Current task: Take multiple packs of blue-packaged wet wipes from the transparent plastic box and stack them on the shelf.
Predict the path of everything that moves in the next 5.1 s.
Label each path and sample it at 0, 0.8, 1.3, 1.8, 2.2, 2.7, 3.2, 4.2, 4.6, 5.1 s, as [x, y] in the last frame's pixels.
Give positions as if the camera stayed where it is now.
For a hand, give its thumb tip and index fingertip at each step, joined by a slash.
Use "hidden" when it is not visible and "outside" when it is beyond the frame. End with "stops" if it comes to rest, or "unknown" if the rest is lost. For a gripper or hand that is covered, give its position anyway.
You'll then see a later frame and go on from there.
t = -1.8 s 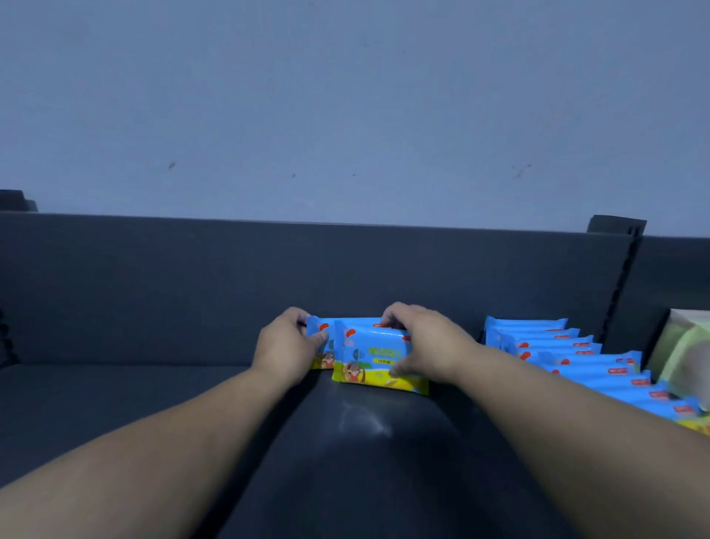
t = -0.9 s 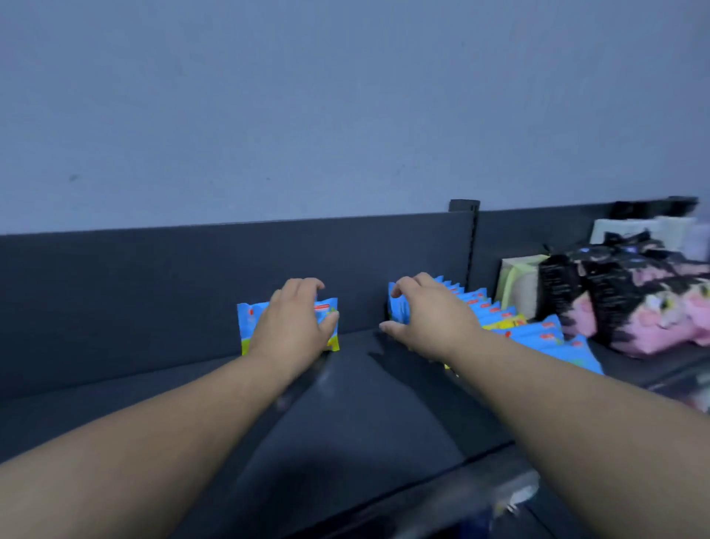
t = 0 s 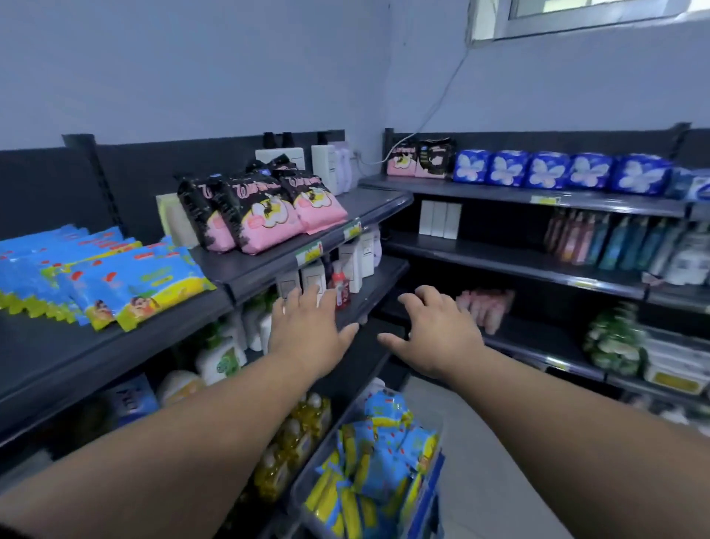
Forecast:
blue and yellow wet wipes pack: hidden hidden [363, 421] [363, 421] [364, 426] [362, 405] [364, 350] outside outside outside
blue and yellow wet wipes pack: hidden [375, 467] [375, 467] [375, 467] [383, 454] [385, 434] [387, 381] outside outside outside
left hand: [358, 317]/[333, 283] [369, 389]/[356, 376] [362, 435]/[357, 413] [365, 442]/[362, 412] [364, 446]/[372, 416] [348, 420]/[366, 403] [341, 369]/[357, 342] outside outside outside
right hand: [377, 331]/[400, 294] [414, 397]/[431, 381] [384, 453]/[399, 434] [375, 469]/[386, 432] [387, 449]/[393, 433] [395, 423]/[395, 410] [402, 370]/[400, 360] outside outside outside

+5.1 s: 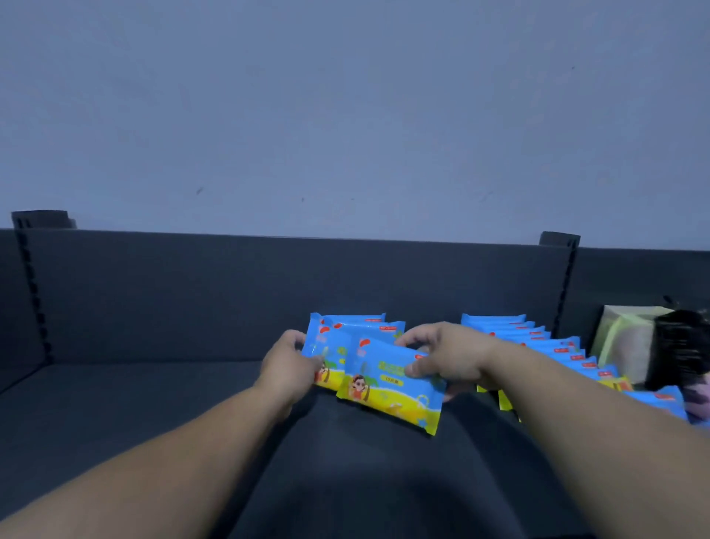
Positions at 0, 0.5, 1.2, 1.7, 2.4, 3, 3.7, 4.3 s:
blue and yellow wet wipes pack: [338, 353] [350, 336] [358, 331] hidden hidden hidden hidden hidden
blue and yellow wet wipes pack: [393, 383] [372, 370] [361, 367] [349, 359] stops
left hand: [319, 354]/[314, 349] [323, 342]/[319, 343] [343, 354]/[320, 331] [455, 367]/[431, 318] outside outside outside outside
right hand: [407, 371]/[394, 354] [393, 381]/[387, 336] [388, 379]/[386, 328] [477, 375]/[494, 335] unknown

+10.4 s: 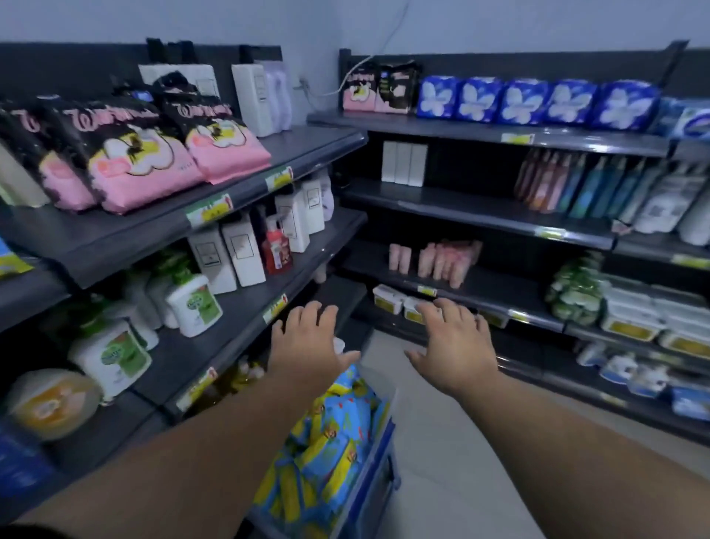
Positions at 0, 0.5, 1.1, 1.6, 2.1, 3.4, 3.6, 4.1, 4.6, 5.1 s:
blue and yellow wet wipes pack: hidden [323, 439] [323, 439] [326, 455] [319, 447] outside hidden hidden hidden hidden
blue and yellow wet wipes pack: hidden [335, 461] [335, 461] [353, 439] [350, 420] outside outside outside outside outside
left hand: [360, 344]/[334, 298] [322, 421]/[307, 387] [325, 454]/[326, 428] [335, 463]/[341, 429] [327, 445]/[324, 428] outside unknown
right hand: [404, 342]/[418, 301] [364, 429]/[377, 398] [353, 472]/[339, 452] [369, 433]/[360, 427] [369, 424]/[367, 417] outside outside outside outside outside

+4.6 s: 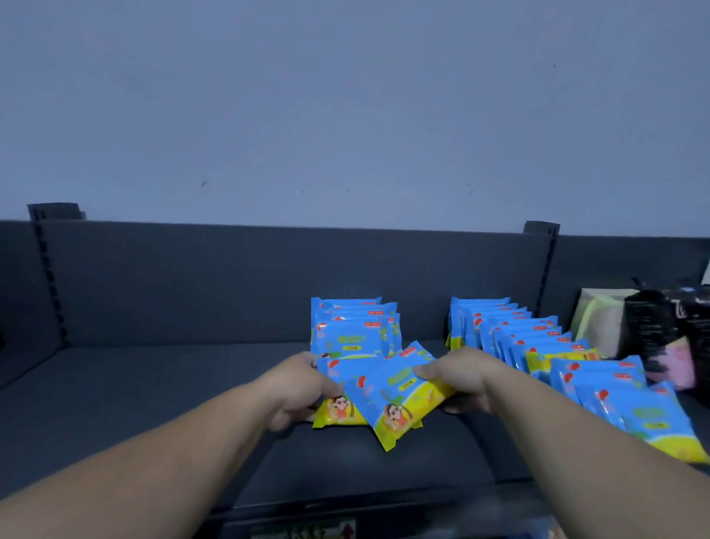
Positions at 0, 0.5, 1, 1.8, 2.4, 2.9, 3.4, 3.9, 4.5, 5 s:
blue and yellow wet wipes pack: [344, 392] [344, 392] [333, 382] [323, 371] [331, 362] [357, 349] [362, 345] [362, 343] [357, 338] hidden
blue and yellow wet wipes pack: [397, 392] [396, 391] [386, 382] [372, 366] [378, 382] [368, 391] [374, 385] [374, 382] [362, 374] [350, 370]
left hand: [341, 393]/[346, 380] [342, 392]/[341, 375] [331, 384]/[329, 362] [321, 374]/[316, 351] [327, 339]/[324, 341] [361, 375]/[334, 351] [368, 375]/[343, 348] [370, 383]/[326, 320] [358, 383]/[336, 317] [354, 386]/[355, 335]
right hand: [411, 371]/[423, 379] [408, 371]/[416, 375] [399, 362]/[410, 364] [385, 346]/[397, 349] [397, 385]/[401, 345] [382, 393]/[389, 335] [387, 389]/[392, 341] [389, 399]/[393, 340] [386, 395]/[396, 338] [379, 397]/[405, 348]

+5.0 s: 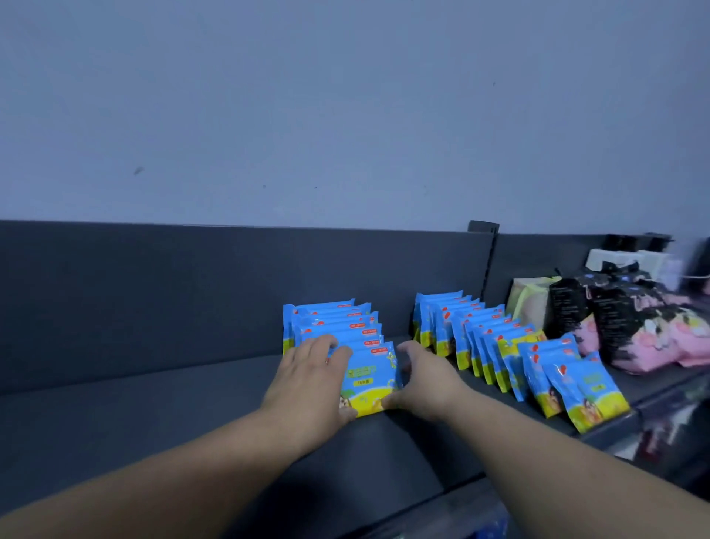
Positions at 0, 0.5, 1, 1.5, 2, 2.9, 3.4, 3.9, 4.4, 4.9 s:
blue and yellow wet wipes pack: hidden hidden hidden outside outside outside outside outside [706, 449] [428, 385]
blue and yellow wet wipes pack: hidden hidden hidden hidden outside outside outside outside [648, 378] [456, 322]
left hand: [360, 397]/[352, 343] [367, 400]/[364, 368] [648, 477]/[609, 425] outside outside outside outside outside [666, 435]/[672, 383] [398, 372]/[400, 329]
right hand: [380, 402]/[395, 348] [396, 410]/[405, 352] outside/[705, 433] outside outside outside outside outside [696, 415]/[689, 368] [494, 334]/[484, 298]

